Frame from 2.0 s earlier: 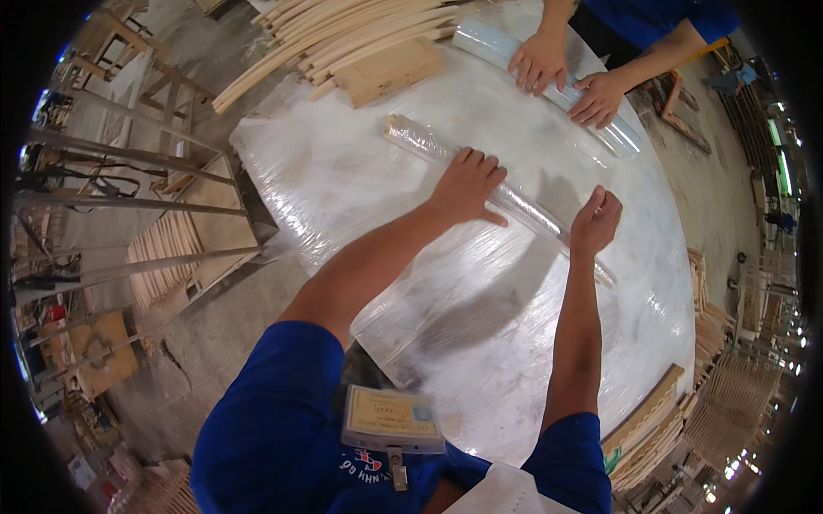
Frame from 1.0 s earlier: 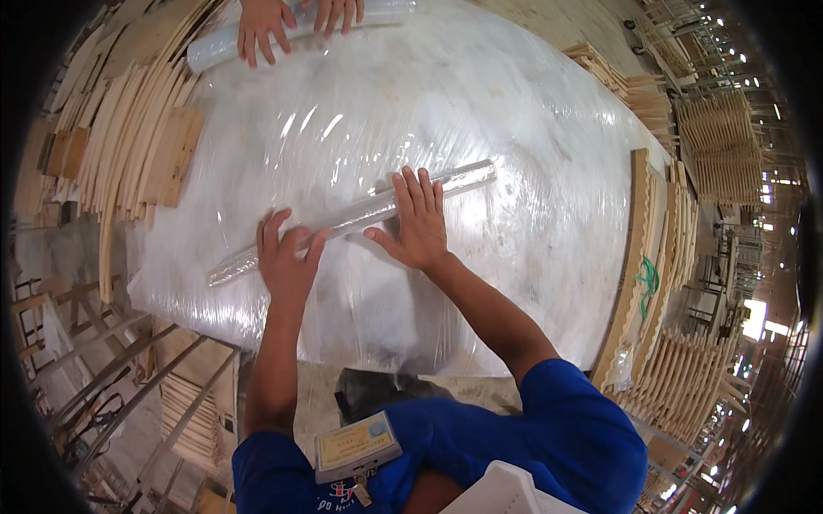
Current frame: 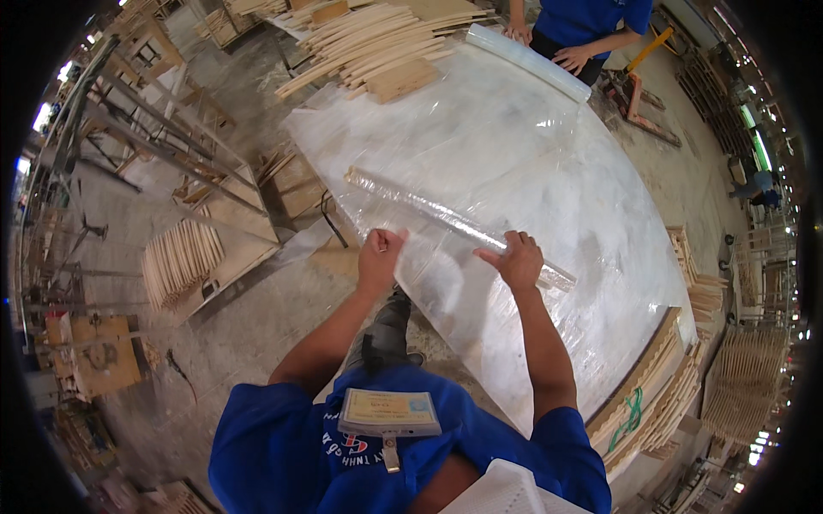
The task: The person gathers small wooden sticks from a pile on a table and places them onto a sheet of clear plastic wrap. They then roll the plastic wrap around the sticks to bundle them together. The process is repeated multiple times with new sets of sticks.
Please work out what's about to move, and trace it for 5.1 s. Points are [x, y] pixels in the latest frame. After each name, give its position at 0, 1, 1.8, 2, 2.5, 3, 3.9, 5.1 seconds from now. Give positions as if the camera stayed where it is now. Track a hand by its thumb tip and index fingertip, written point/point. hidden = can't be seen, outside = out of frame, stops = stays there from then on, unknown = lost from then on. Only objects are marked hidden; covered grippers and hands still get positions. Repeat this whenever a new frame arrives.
plastic-wrapped bundle of sticks: [460, 225] [465, 231] [401, 299] [351, 301] [268, 335] [243, 185] [590, 428] outside
left hand: [413, 232]/[403, 232] [397, 145]/[408, 158] [280, 261]/[285, 259] [234, 293]/[238, 289] [140, 317]/[150, 305] [119, 74]/[144, 66] outside/[535, 508] [485, 503]/[492, 491]
right hand: [479, 255]/[511, 243] [454, 171]/[469, 173] [746, 218]/[737, 236] [734, 167]/[728, 186] [327, 191]/[336, 181] [339, 328]/[367, 296] [510, 513]/[504, 504] outside

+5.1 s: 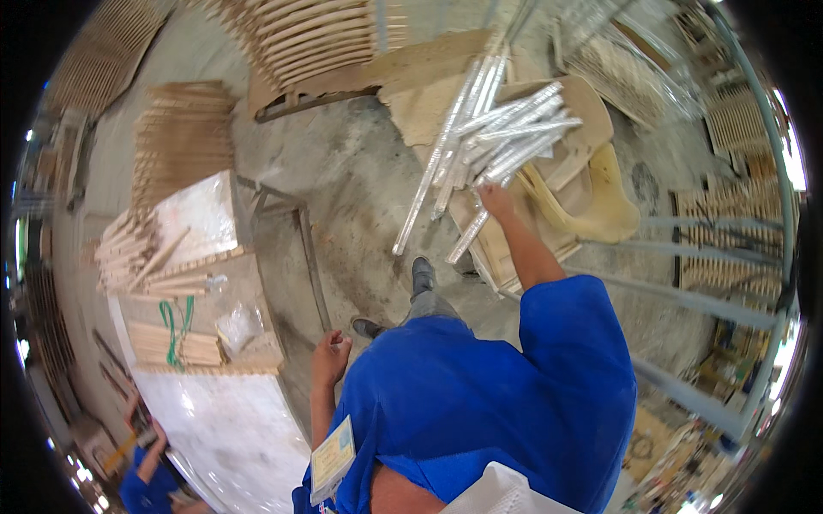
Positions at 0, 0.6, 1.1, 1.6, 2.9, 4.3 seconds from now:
bunch of wooden sticks: hidden [175, 341] [163, 324] [165, 332] [212, 400] [224, 402]
left hand: [356, 335]/[345, 326] [308, 364]/[311, 359] [247, 366]/[253, 361] [223, 355]/[233, 346] [252, 383]/[256, 369] [254, 378]/[259, 371]
right hand: [480, 181]/[493, 186] [292, 274]/[295, 260] [222, 315]/[220, 281] [217, 305]/[220, 301] [221, 306]/[230, 289] [351, 341]/[381, 352]

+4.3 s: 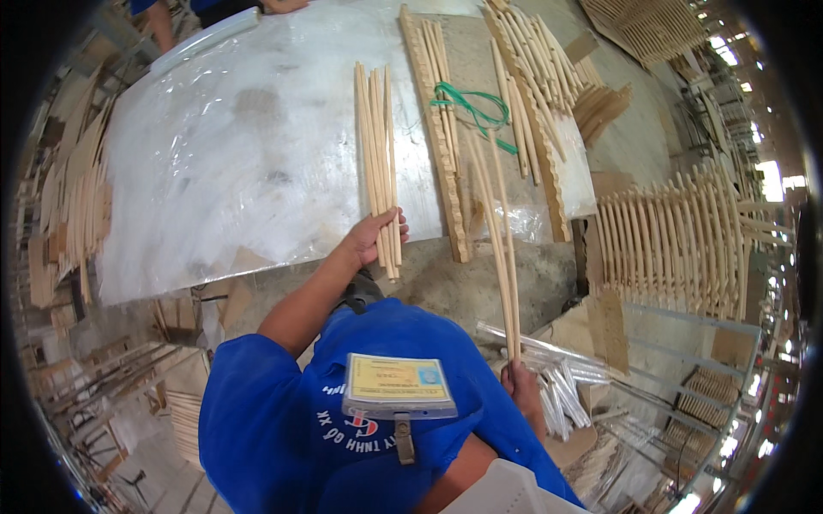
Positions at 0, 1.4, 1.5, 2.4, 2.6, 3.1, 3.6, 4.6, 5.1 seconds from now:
bunch of wooden sticks: [378, 167] [338, 185] [335, 163] [347, 141] [357, 138] [326, 159] [266, 197] [173, 182] [226, 139]
left hand: [394, 206]/[400, 212] [375, 234]/[386, 245] [377, 231]/[384, 243] [350, 208]/[350, 213] [359, 203]/[359, 209] [340, 209]/[340, 215] [289, 229]/[292, 240] [202, 173]/[185, 120] [264, 114]/[245, 74]
right hand: [514, 349]/[505, 373] [379, 261]/[391, 267] [359, 262]/[387, 261] [451, 148]/[456, 168] [472, 159]/[470, 177] [454, 351]/[438, 372] [273, 256]/[286, 284] [256, 203]/[263, 187] [279, 194]/[292, 175]

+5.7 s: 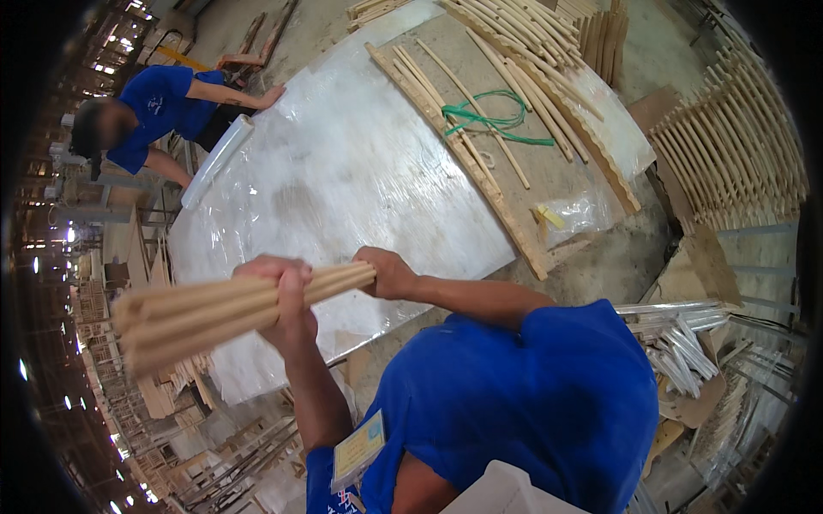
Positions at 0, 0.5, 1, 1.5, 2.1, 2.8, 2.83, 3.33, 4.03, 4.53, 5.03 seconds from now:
bunch of wooden sticks: [264, 302] [221, 325] [244, 312] [269, 322] [241, 293] [287, 318] [286, 324] [260, 299] [276, 329] [264, 321] [252, 313]
sheet of clear plastic wrap: [244, 199] [244, 199] [244, 199] [244, 199] [244, 199] [244, 199] [244, 199] [258, 211] [265, 244] [272, 245] [279, 237]
left hand: [301, 267]/[279, 267] [222, 295]/[210, 300] [187, 296]/[193, 302] [210, 313]/[217, 319] [241, 291]/[228, 289] [307, 315]/[299, 300] [305, 318]/[299, 305] [260, 293]/[262, 299] [282, 325]/[282, 327] [264, 303]/[266, 309] [258, 302]/[260, 305]
right hand: [359, 277]/[358, 259] [422, 274]/[426, 243] [387, 321]/[380, 299] [384, 313]/[388, 301] [324, 298]/[323, 283] [337, 302]/[343, 288] [333, 305]/[340, 289] [273, 210]/[282, 210] [307, 257]/[324, 261] [327, 250]/[343, 257] [344, 239]/[361, 244]

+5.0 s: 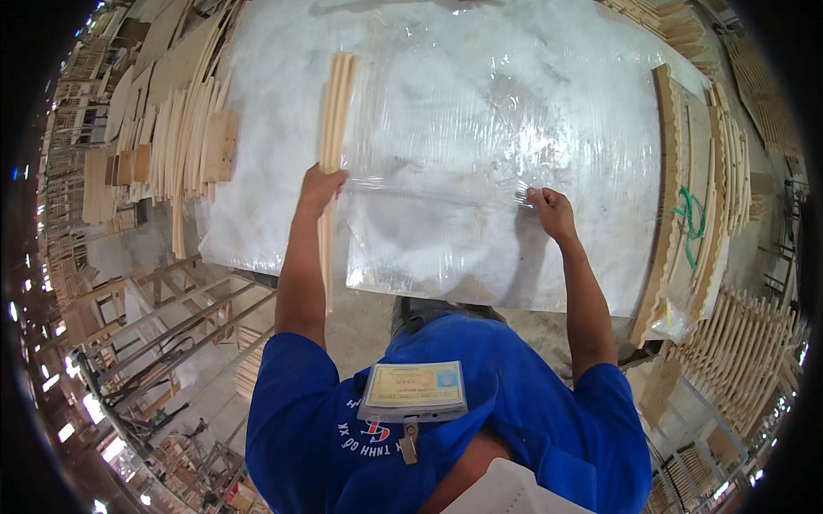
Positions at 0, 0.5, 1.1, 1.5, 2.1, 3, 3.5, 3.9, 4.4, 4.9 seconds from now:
bunch of wooden sticks: [328, 177] [285, 204] [391, 185] [394, 179] [370, 169] [380, 164] [388, 163] [384, 189] [399, 191] [402, 175]
sheet of clear plastic wrap: [444, 116] [452, 119] [454, 104] [447, 99] [422, 104] [415, 102] [427, 98] [414, 114] [425, 114] [425, 104]
left hand: [349, 169]/[345, 172] [294, 211]/[288, 196] [391, 199]/[397, 186] [392, 199]/[390, 197] [404, 173]/[394, 158] [311, 207]/[314, 220] [404, 166]/[385, 148] [408, 205]/[382, 180] [404, 202]/[383, 177] [408, 190]/[386, 171]
right hand: [529, 190]/[530, 203] [521, 200]/[517, 211] [525, 194]/[511, 198] [497, 176]/[500, 159] [468, 183]/[488, 158] [473, 181]/[492, 155] [476, 182]/[495, 158] [479, 198]/[499, 176] [435, 204]/[458, 178] [432, 180]/[453, 163]

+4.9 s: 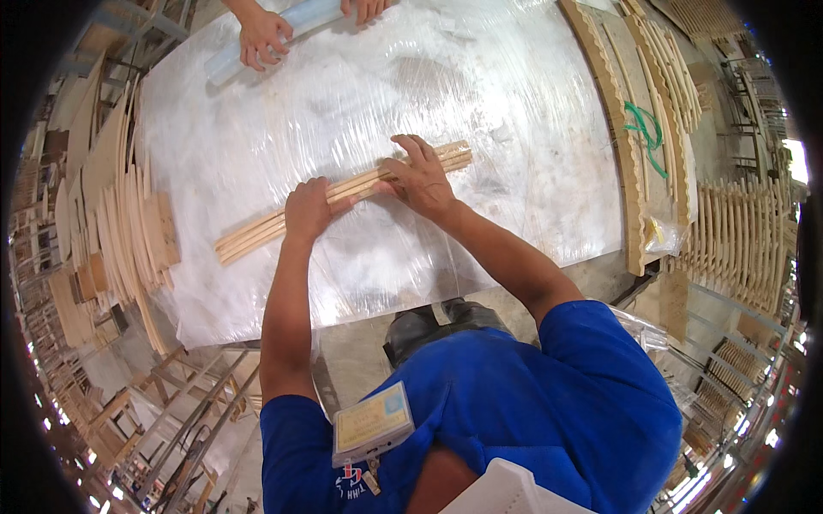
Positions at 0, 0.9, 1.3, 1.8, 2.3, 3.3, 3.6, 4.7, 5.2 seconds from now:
bunch of wooden sticks: [342, 194] [326, 159] [347, 201] [341, 163] [345, 145] [334, 133] [332, 165] [323, 187] [299, 169]
sheet of clear plastic wrap: [341, 116] [318, 100] [318, 122] [333, 83] [342, 86] [324, 85] [312, 82] [294, 108] [288, 107]
left hand: [355, 206]/[328, 195] [360, 163]/[323, 150] [384, 199]/[348, 183] [372, 161]/[341, 144] [369, 148]/[334, 136] [367, 135]/[332, 123] [374, 163]/[337, 152] [376, 179]/[333, 166] [349, 160]/[314, 144]
right hand: [372, 189]/[387, 163] [360, 159]/[372, 125] [392, 192]/[402, 160] [366, 109]/[381, 78] [368, 145]/[393, 115] [354, 101]/[374, 88] [368, 160]/[391, 131] [368, 168]/[383, 147] [344, 139]/[354, 93]

